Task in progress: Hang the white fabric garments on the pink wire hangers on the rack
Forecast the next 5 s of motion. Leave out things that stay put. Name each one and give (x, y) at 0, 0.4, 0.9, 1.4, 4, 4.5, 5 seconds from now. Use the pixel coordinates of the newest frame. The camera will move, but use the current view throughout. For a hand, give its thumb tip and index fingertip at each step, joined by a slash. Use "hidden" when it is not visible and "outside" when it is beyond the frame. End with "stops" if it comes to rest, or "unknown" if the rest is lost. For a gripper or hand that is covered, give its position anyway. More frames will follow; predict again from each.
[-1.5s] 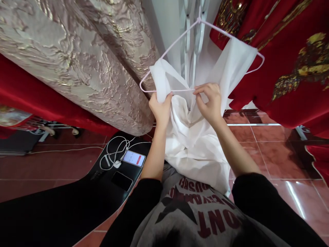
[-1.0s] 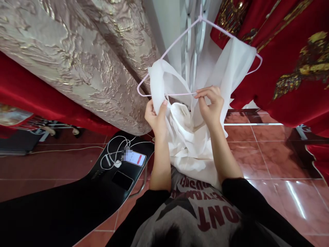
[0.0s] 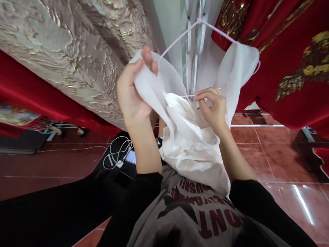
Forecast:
white sleeveless garment: (193, 134) (193, 139) (196, 139) (195, 137) (197, 142) (197, 141) (195, 137)
pink wire hanger: (199, 63) (197, 64) (195, 63) (194, 63) (198, 64) (204, 64) (211, 62)
left hand: (142, 61)/(146, 52) (139, 98)/(139, 90) (158, 94)/(165, 97) (160, 93)/(164, 98) (164, 94)/(165, 98) (140, 99)/(143, 102) (142, 78)/(138, 75)
right hand: (201, 98)/(195, 102) (200, 98)/(195, 102) (210, 89)/(208, 86) (217, 99)/(222, 96) unknown

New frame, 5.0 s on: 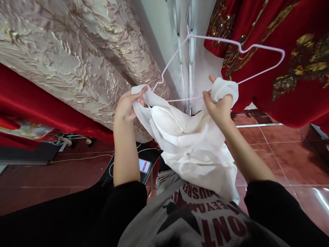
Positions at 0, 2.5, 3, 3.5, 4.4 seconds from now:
pink wire hanger: (203, 70) (193, 67) (186, 68) (193, 65) (191, 72)
left hand: (142, 89)/(137, 87) (155, 85)/(153, 84) (157, 86)/(146, 77) (173, 93)/(154, 78) (118, 84)/(123, 84)

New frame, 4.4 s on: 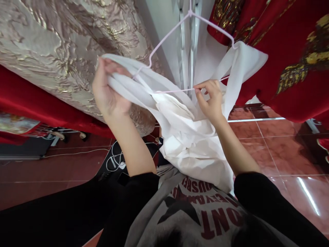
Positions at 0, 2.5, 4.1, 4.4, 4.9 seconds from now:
white sleeveless garment: (195, 136) (197, 139) (193, 143) (191, 141) (194, 137)
pink wire hanger: (194, 58) (184, 55) (189, 49) (197, 48) (201, 54)
left hand: (109, 69)/(116, 70) (164, 89)/(164, 87) (147, 105)/(150, 107) (142, 106)/(144, 107) (140, 78)/(136, 83)
right hand: (198, 89)/(195, 91) (221, 102)/(229, 111) (188, 81)/(184, 67) (197, 72)/(195, 70) (206, 80)/(204, 81)

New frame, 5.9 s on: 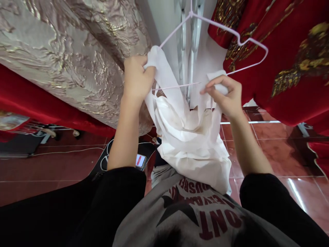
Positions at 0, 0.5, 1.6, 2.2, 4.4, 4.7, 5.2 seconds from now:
pink wire hanger: (199, 54) (204, 52) (197, 55) (197, 52) (193, 58) (192, 57) (180, 59)
right hand: (208, 87)/(208, 87) (266, 48)/(270, 50) unknown

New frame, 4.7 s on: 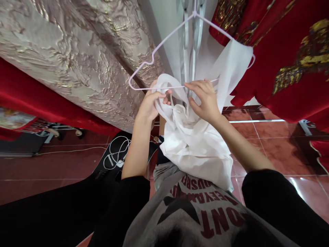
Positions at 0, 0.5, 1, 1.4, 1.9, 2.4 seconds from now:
pink wire hanger: (193, 56) (181, 58) (183, 57) (186, 58) (192, 58) (197, 58)
left hand: (167, 94)/(164, 90) (163, 83)/(161, 87) (164, 84)/(162, 85) (165, 86)/(164, 87) (170, 86)/(169, 90) (132, 81)/(128, 73)
right hand: (190, 99)/(183, 88) (219, 73)/(231, 69) (239, 63)/(243, 64) (250, 65)/(255, 71) (199, 85)/(207, 63) (204, 87)/(207, 72)

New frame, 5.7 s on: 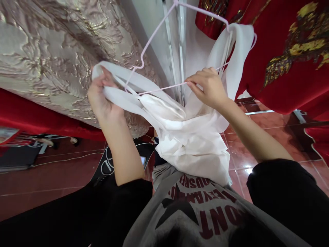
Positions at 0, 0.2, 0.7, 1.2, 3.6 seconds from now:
pink wire hanger: (186, 51) (178, 53) (171, 51) (169, 54) (180, 51)
left hand: (110, 80)/(96, 68) (133, 98)/(124, 88) (145, 83)/(151, 92) (146, 82)/(153, 92) (158, 87)/(162, 90)
right hand: (188, 83)/(185, 85) (183, 89)/(178, 85) (218, 71)/(252, 38) (220, 73)/(224, 58) (188, 81)/(184, 66)

